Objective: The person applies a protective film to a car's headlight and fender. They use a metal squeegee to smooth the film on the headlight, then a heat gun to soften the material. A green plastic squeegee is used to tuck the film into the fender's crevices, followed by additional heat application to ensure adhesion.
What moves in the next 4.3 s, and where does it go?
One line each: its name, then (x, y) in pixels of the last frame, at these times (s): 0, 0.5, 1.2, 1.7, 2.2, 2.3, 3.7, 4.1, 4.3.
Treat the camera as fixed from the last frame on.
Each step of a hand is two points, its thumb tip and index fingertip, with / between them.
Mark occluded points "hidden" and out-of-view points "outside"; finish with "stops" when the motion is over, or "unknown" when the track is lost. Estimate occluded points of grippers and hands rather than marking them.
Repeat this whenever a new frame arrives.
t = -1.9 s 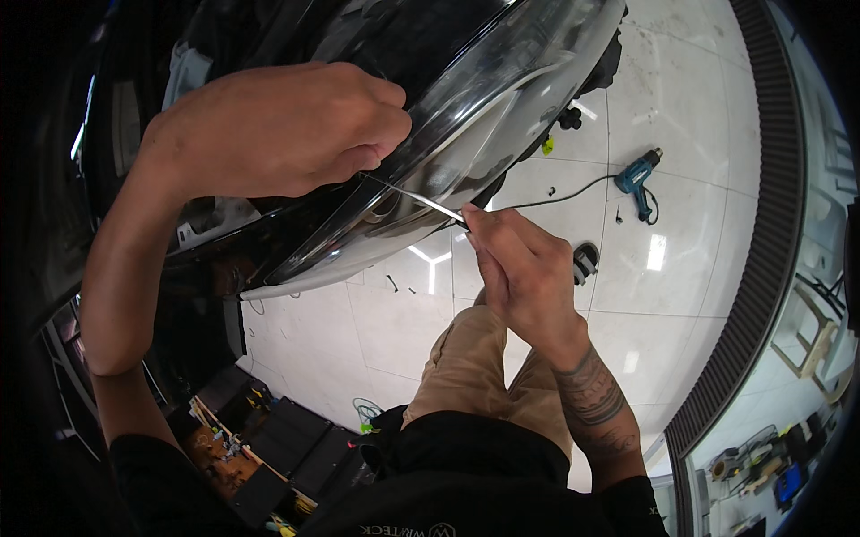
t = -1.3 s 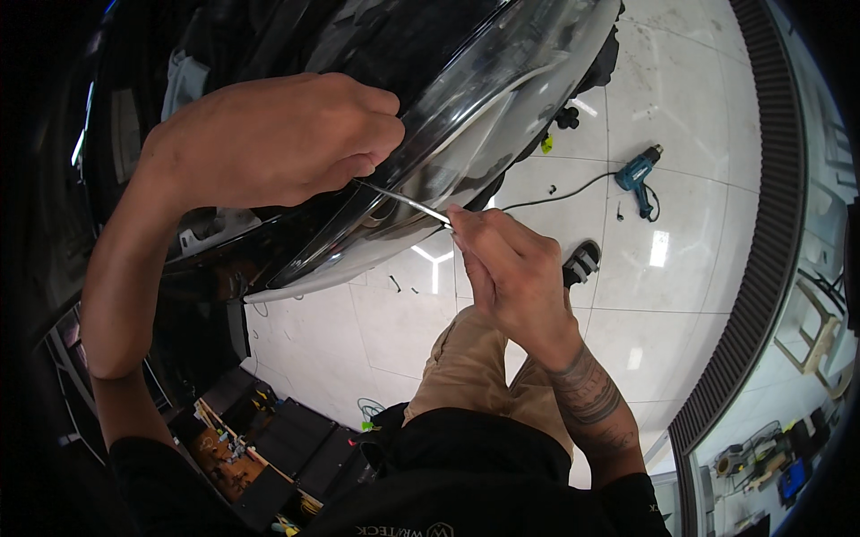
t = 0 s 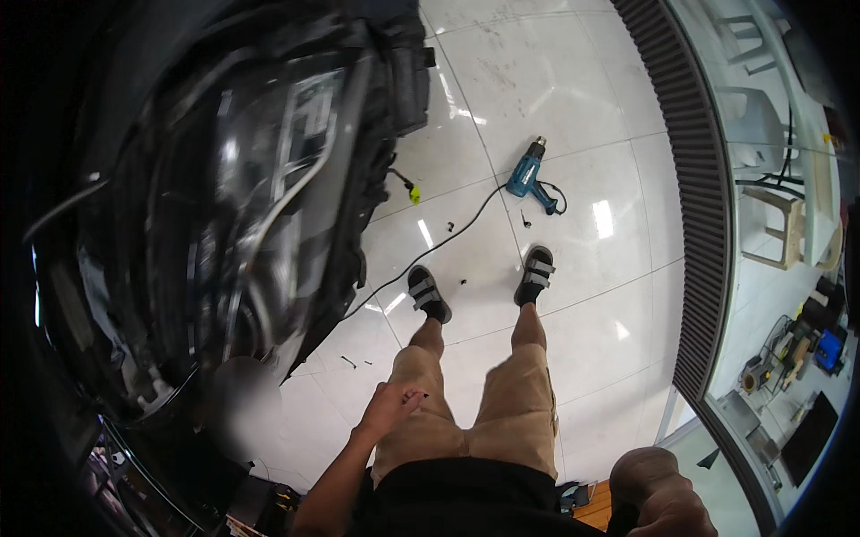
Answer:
teal Makita heat gun: (525, 173) (528, 169) (650, 213) (541, 321) (507, 413) (498, 398) (653, 179) stops
left hand: (420, 396)/(418, 398) (434, 381)/(436, 390) (377, 474)/(379, 468) (352, 455)/(353, 447) (222, 395)/(193, 389) (212, 382)/(182, 377) (228, 368)/(189, 377) (234, 382)/(214, 354) (229, 386)/(211, 357)
right hand: outside (529, 203)/(541, 182) (726, 287)/(639, 304) (690, 434)/(522, 470) (676, 463)/(496, 494) (678, 457)/(495, 488) (741, 289)/(650, 291) (742, 277)/(652, 281) (736, 282)/(651, 283)

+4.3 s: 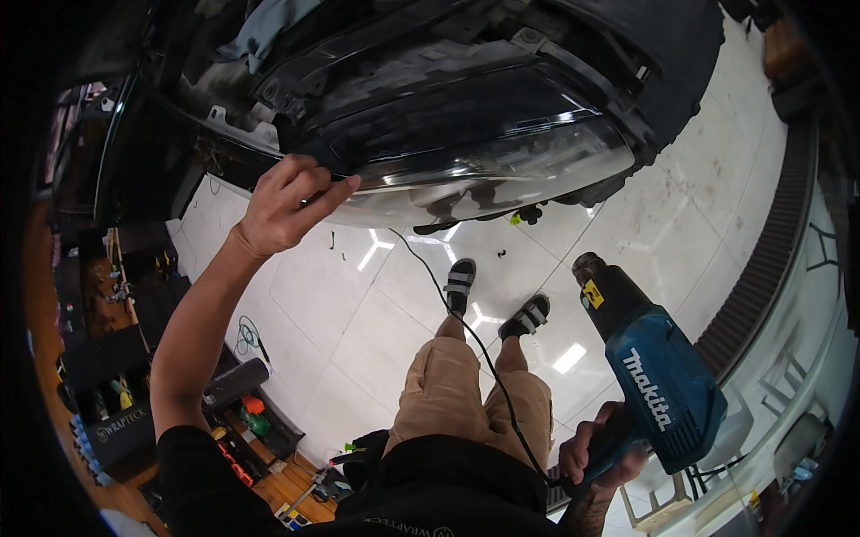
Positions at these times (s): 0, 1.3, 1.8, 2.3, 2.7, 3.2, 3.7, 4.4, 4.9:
teal Makita heat gun: (653, 375) (551, 323) (517, 301) (558, 342) (575, 345) (570, 333) (512, 291) (502, 287) (524, 309)
left hand: (329, 203)/(354, 179) (305, 183)/(305, 161) (307, 175)/(309, 163) (359, 172)/(337, 172) (347, 174)/(331, 173) (283, 186)/(290, 143) (262, 160)/(276, 137) (298, 178)/(314, 149) (329, 185)/(339, 158)
right hand: (633, 453)/(601, 414) (583, 401)/(501, 398) (552, 380)/(462, 376) (559, 422)/(508, 393) (577, 424)/(529, 394) (584, 408)/(522, 391) (541, 368)/(464, 367) (528, 366)/(454, 365) (538, 392)/(477, 379)

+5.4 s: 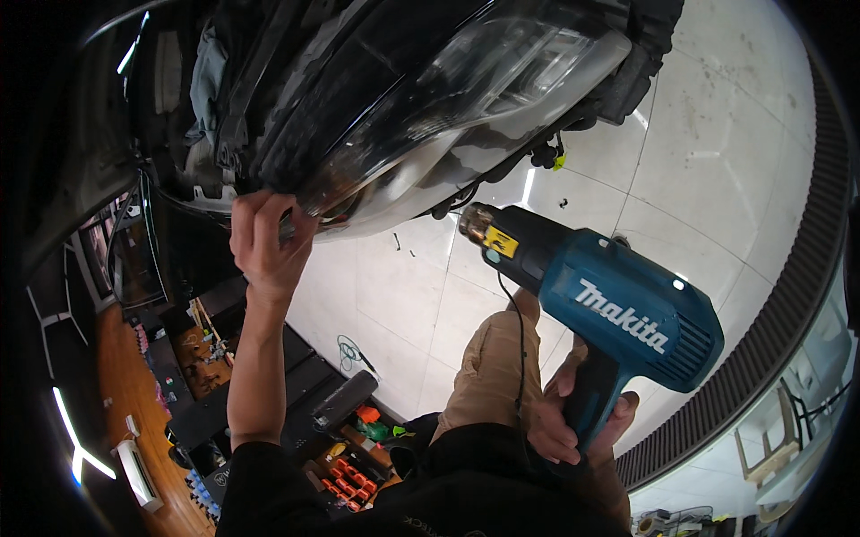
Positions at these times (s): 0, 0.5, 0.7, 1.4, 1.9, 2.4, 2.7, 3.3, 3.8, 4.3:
teal Makita heat gun: (613, 301) (637, 311) (631, 312) (633, 316) (662, 316) (683, 309) (662, 314) (542, 459) (256, 454) (189, 390)
left hand: (296, 208)/(286, 193) (289, 217)/(287, 198) (294, 211)/(287, 198) (293, 207)/(288, 199) (289, 207)/(282, 211) (267, 212)/(263, 207) (313, 218)/(299, 212) (258, 213)/(244, 208) (192, 185)/(187, 181) (192, 182)/(187, 178)
right hand: (635, 397)/(566, 387) (648, 399)/(592, 388) (643, 401)/(587, 389) (641, 400)/(589, 385) (666, 404)/(620, 383) (680, 391)/(641, 372) (668, 394)/(625, 377) (534, 517)/(474, 464) (277, 474)/(276, 421) (215, 426)/(217, 385)

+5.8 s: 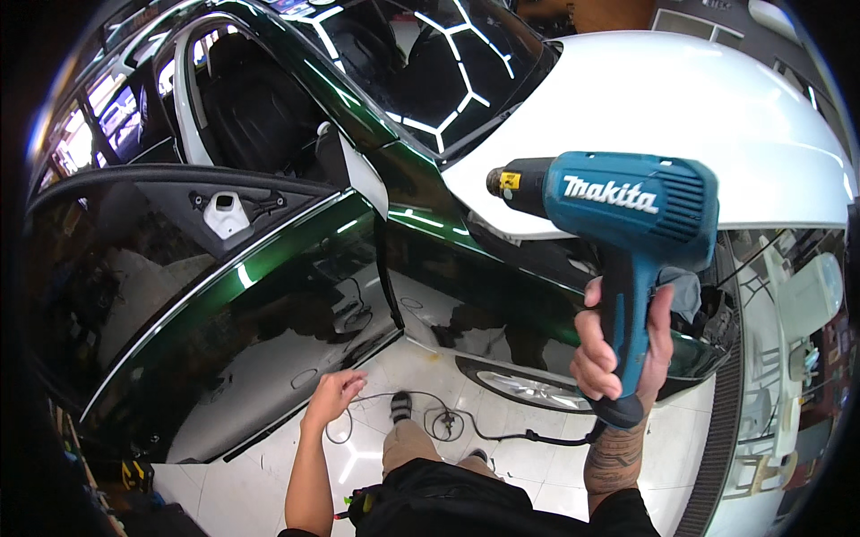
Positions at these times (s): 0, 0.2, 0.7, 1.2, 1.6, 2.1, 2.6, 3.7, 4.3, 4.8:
teal Makita heat gun: (611, 205) (592, 189) (489, 425) (440, 430) (444, 408) hidden hidden hidden hidden hidden
green plastic squeegee: hidden hidden hidden hidden hidden (340, 429) (330, 425) (437, 161) (444, 168) (447, 162)
left hand: (361, 383)/(361, 374) (357, 310)/(362, 300) (373, 203)/(385, 194) (363, 288)/(370, 289) (330, 420)/(331, 422) (329, 424)/(328, 424) (315, 419)/(311, 419) (412, 164)/(407, 157) (420, 165)/(409, 156) (428, 174)/(422, 165)
right hand: (667, 282)/(590, 292) (661, 273)/(578, 287) (496, 457)/(509, 449) (438, 456)/(444, 453) (449, 433)/(453, 428) (466, 395)/(467, 396) (417, 367)/(417, 366) (443, 165)/(446, 164) (442, 173)/(452, 170) (440, 171)/(456, 162)

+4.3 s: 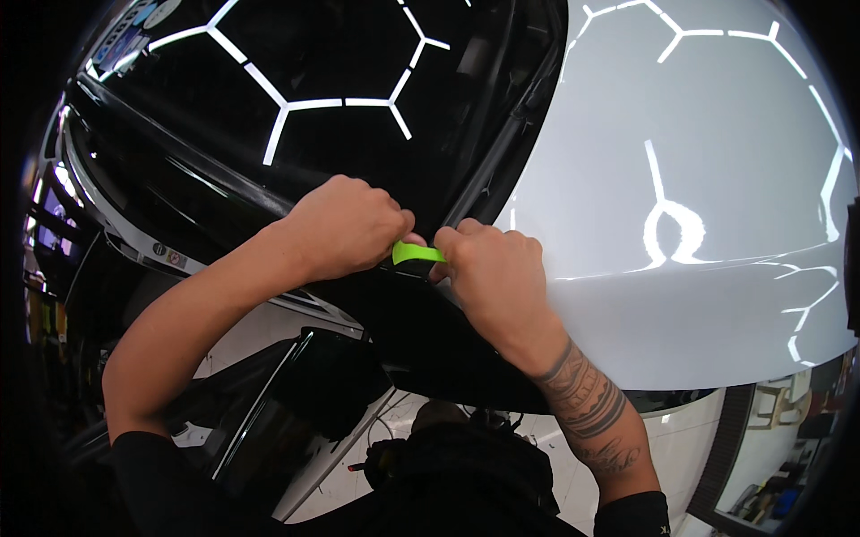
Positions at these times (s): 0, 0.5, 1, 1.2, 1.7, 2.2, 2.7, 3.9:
green plastic squeegee: (438, 255) (442, 246) (459, 253) (578, 234) (493, 271) (498, 262) (492, 264) (476, 251)
left hand: (395, 249)/(373, 236) (414, 276)/(398, 249) (375, 265)/(362, 239) (379, 264)/(358, 244) (384, 258)/(357, 243) (390, 252)/(364, 235) (390, 256)/(363, 239) (362, 255)/(335, 233)
right hand: (436, 264)/(453, 258) (433, 264)/(457, 249) (443, 271)/(468, 245) (481, 228)/(509, 224) (470, 280)/(457, 270) (468, 274)/(457, 265) (459, 268)/(445, 254) (450, 250)/(433, 248)

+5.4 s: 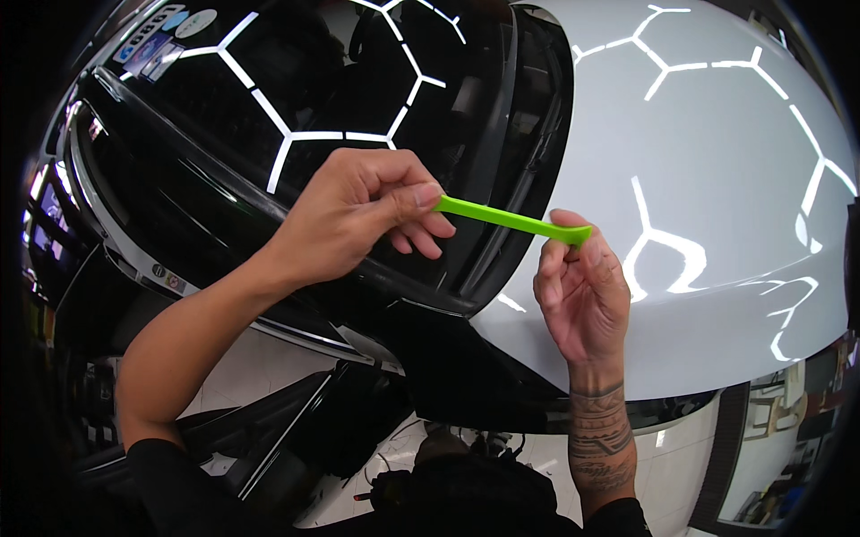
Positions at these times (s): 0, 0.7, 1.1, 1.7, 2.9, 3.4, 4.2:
green plastic squeegee: (508, 219) (495, 261) (516, 281) (513, 298) (425, 313) (490, 303) (568, 282)
left hand: (437, 192)/(441, 214) (421, 287)/(413, 281) (451, 293)/(437, 294) (398, 294)/(391, 277) (405, 294)/(389, 283) (427, 293)/(401, 276) (468, 319)/(444, 291)
right hand: (568, 247)/(532, 226) (598, 226)/(538, 277) (487, 281)/(478, 280) (489, 300)/(474, 298) (437, 318)/(413, 300) (460, 313)/(447, 303) (533, 301)/(523, 287)

